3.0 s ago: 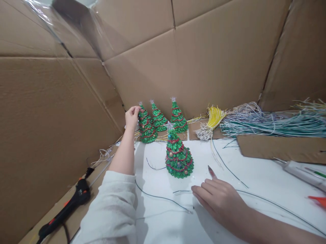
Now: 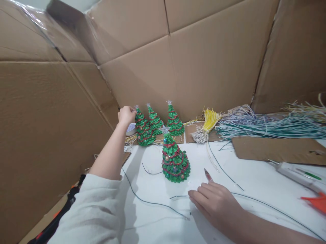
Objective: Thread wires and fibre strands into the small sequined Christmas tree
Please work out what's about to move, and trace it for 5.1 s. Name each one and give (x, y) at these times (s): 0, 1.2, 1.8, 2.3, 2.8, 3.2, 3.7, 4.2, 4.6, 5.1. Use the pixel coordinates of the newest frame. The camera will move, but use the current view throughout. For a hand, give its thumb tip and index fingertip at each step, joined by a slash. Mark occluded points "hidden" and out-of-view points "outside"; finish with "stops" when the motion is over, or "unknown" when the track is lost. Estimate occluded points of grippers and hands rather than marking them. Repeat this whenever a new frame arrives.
long thin green wire: (246, 197) (262, 192) (296, 211) (285, 193) (263, 188) (258, 193) (231, 187) (234, 184) (228, 186) (235, 190)
left hand: (137, 113)/(136, 111) (140, 112)/(142, 114) (166, 128)/(171, 131) (155, 133)/(160, 126) (160, 136)/(165, 135) (166, 145)/(167, 146) (169, 147)/(172, 146) (169, 148)/(172, 148) (169, 149)/(170, 151) (169, 149)/(172, 149)
right hand: (197, 193)/(195, 201) (202, 171)/(196, 176) (217, 147)/(212, 151) (213, 152)/(201, 149) (199, 139)/(198, 143) (195, 137)/(194, 144) (176, 134)/(178, 138) (177, 141)/(175, 143) (175, 140)/(173, 142) (175, 140)/(176, 140)

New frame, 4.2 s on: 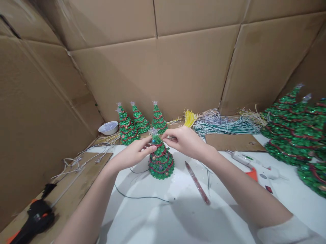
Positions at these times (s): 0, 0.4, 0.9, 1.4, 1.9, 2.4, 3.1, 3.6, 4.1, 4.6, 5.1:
small sequined Christmas tree: (160, 159) (161, 158) (161, 158) (162, 158) (161, 158) (161, 158) (161, 158) (161, 158) (162, 158) (163, 166) (162, 170)
long thin green wire: (207, 171) (204, 172) (208, 175) (208, 174) (208, 172) (209, 175) (212, 181) (206, 173) (205, 172) (205, 169) (203, 163)
left hand: (158, 146)/(160, 146) (158, 147)/(158, 150) (158, 147)/(160, 148) (158, 148)/(158, 150) (158, 149)/(155, 153) (158, 149)/(158, 151) (158, 149)/(161, 146) (158, 152)/(162, 144) (162, 162)/(164, 145) (162, 161)/(163, 153) (163, 152)/(169, 157)
right hand: (165, 139)/(163, 142) (163, 139)/(161, 141) (164, 139)/(163, 139) (164, 139)/(167, 142) (164, 141)/(168, 144) (165, 139)/(168, 145) (161, 142)/(164, 141) (168, 140)/(163, 143) (165, 136)/(168, 139) (167, 134)/(169, 138) (172, 132)/(172, 136)

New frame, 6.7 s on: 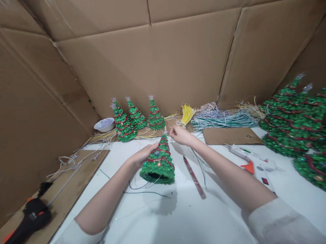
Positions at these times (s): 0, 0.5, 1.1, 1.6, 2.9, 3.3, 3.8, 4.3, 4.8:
long thin green wire: (197, 157) (197, 159) (204, 163) (205, 164) (196, 153) (198, 159) hidden hidden hidden
right hand: (169, 135)/(170, 137) (170, 138)/(168, 141) (168, 135)/(170, 135) (169, 137)/(171, 137) (169, 140)/(171, 138) (168, 141)/(169, 138) (167, 143)/(168, 140) (169, 143)/(170, 141) (170, 141)/(171, 139)

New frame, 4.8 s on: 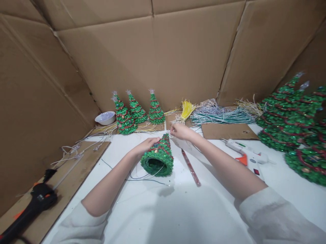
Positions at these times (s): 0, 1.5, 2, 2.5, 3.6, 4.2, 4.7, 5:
left hand: (162, 138)/(166, 144) (163, 139)/(164, 143) (160, 136)/(160, 142) (140, 159)/(140, 158) (153, 166)/(154, 170) (149, 164)/(153, 164) stops

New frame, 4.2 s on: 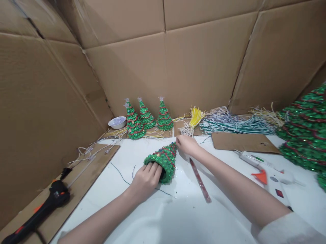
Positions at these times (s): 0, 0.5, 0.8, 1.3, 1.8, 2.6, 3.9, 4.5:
left hand: (157, 171)/(160, 171) (157, 172)/(160, 171) (157, 174)/(161, 172) (159, 173)/(161, 174) (157, 172)/(160, 173) (156, 177)/(161, 175) (145, 174)/(153, 175) (149, 171)/(151, 173)

